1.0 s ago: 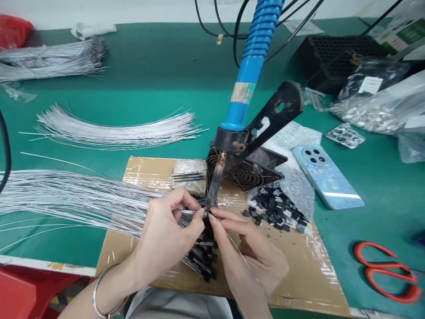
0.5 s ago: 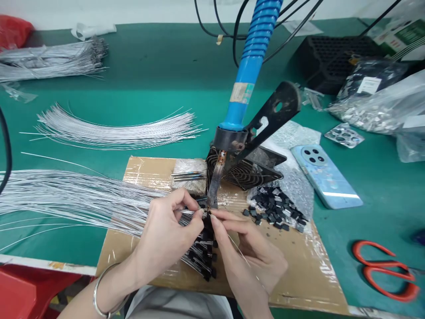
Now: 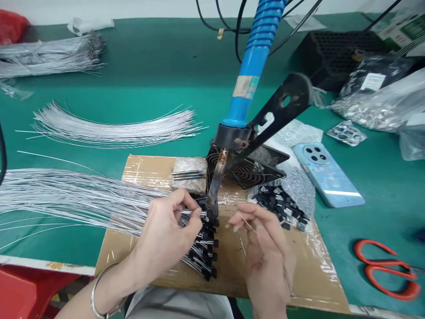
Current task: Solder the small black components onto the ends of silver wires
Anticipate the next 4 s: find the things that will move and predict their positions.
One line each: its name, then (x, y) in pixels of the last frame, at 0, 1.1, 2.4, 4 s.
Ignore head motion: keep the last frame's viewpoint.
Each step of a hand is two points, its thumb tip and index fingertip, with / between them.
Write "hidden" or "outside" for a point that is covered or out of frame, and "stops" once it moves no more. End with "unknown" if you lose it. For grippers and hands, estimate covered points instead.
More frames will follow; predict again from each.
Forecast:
red-handled scissors: (382, 267) (382, 267) (382, 267) (295, 245)
thin solder wire: (262, 241) (244, 260) (282, 252) outside
left hand: (197, 212)/(194, 218) (199, 211)/(196, 217) (190, 212)/(188, 222) (168, 235)/(162, 199)
right hand: (259, 222)/(240, 216) (223, 223)/(224, 238) (273, 225)/(264, 231) (301, 260)/(299, 245)

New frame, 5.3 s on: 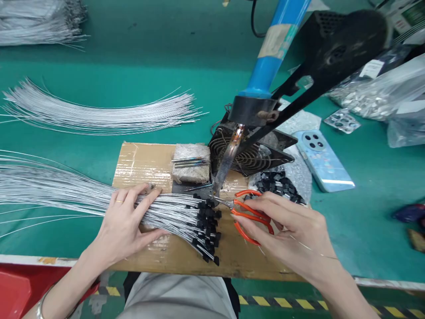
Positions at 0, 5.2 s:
red-handled scissors: (244, 211) (349, 220)
thin solder wire: (302, 244) (273, 287)
left hand: (165, 223)/(161, 190) (149, 217)/(137, 222)
right hand: (243, 210)/(240, 210) (241, 260)/(231, 279)

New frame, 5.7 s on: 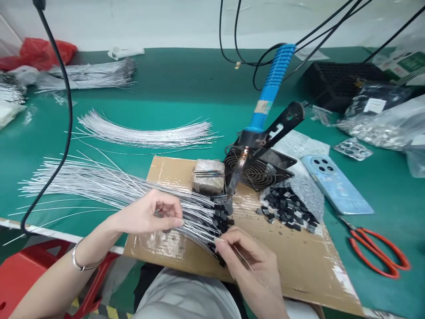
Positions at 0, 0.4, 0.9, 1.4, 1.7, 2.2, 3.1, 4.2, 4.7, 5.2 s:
thin solder wire: (247, 264) (244, 262) (263, 241) (260, 246) (252, 239) (253, 236) (254, 240) (255, 243) (255, 243) (261, 238)
silver wire: (174, 222) (191, 227) (204, 223) (207, 219) (207, 220) (208, 222) stops
left hand: (187, 225)/(177, 229) (198, 231)/(199, 228) (216, 222)/(210, 232) (218, 219)/(213, 230) (217, 218)/(211, 231) (217, 222)/(211, 234) (215, 219)/(214, 233) (214, 220)/(217, 231) (213, 222)/(218, 231) (213, 224)/(218, 235)
right hand: (218, 237)/(221, 258) (220, 240)/(219, 255) (264, 231)/(235, 229) (232, 221)/(221, 220) (228, 222)/(219, 222) (230, 222)/(222, 226) (228, 220)/(220, 227) (227, 224)/(221, 225) (229, 225)/(222, 227) (231, 223)/(225, 231)

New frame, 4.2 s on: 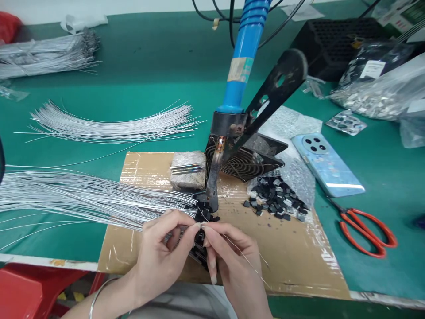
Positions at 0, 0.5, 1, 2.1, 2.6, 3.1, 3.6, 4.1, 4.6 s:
thin solder wire: (238, 249) (238, 249) (243, 246) (282, 250) (280, 254) (268, 246) (269, 246) (248, 252) (243, 248)
small black component: hidden hidden hidden (251, 203) (257, 206) (228, 217) (227, 222) (210, 227) (209, 227)
left hand: (193, 225)/(197, 239) (193, 227)/(198, 239) (193, 230)/(198, 243) (193, 222)/(197, 227) (193, 222)/(196, 232) (193, 222)/(195, 231) (194, 224)/(198, 234) (200, 227)/(202, 239) (200, 227)/(200, 241)
right hand: (208, 229)/(201, 230) (209, 230)/(203, 232) (210, 232)/(205, 238) (248, 204)/(249, 202) (260, 208)/(258, 206) (230, 215)/(225, 210) (227, 217)/(230, 220) (213, 224)/(213, 229) (213, 226)/(210, 232)

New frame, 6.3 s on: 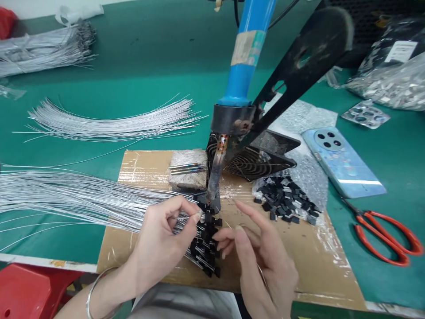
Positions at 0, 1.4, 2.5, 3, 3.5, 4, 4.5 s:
thin solder wire: (259, 266) (252, 247) (252, 249) (253, 250) (250, 251) (248, 249) (247, 249)
silver wire: (186, 215) (189, 203) stops
small black component: (207, 217) (210, 204) stops
left hand: (197, 215)/(199, 225) (199, 203)/(202, 211) stops
right hand: (238, 228)/(234, 207) (230, 218)/(236, 238) (228, 219)/(235, 240) (228, 219)/(234, 239) (225, 219)/(232, 240) stops

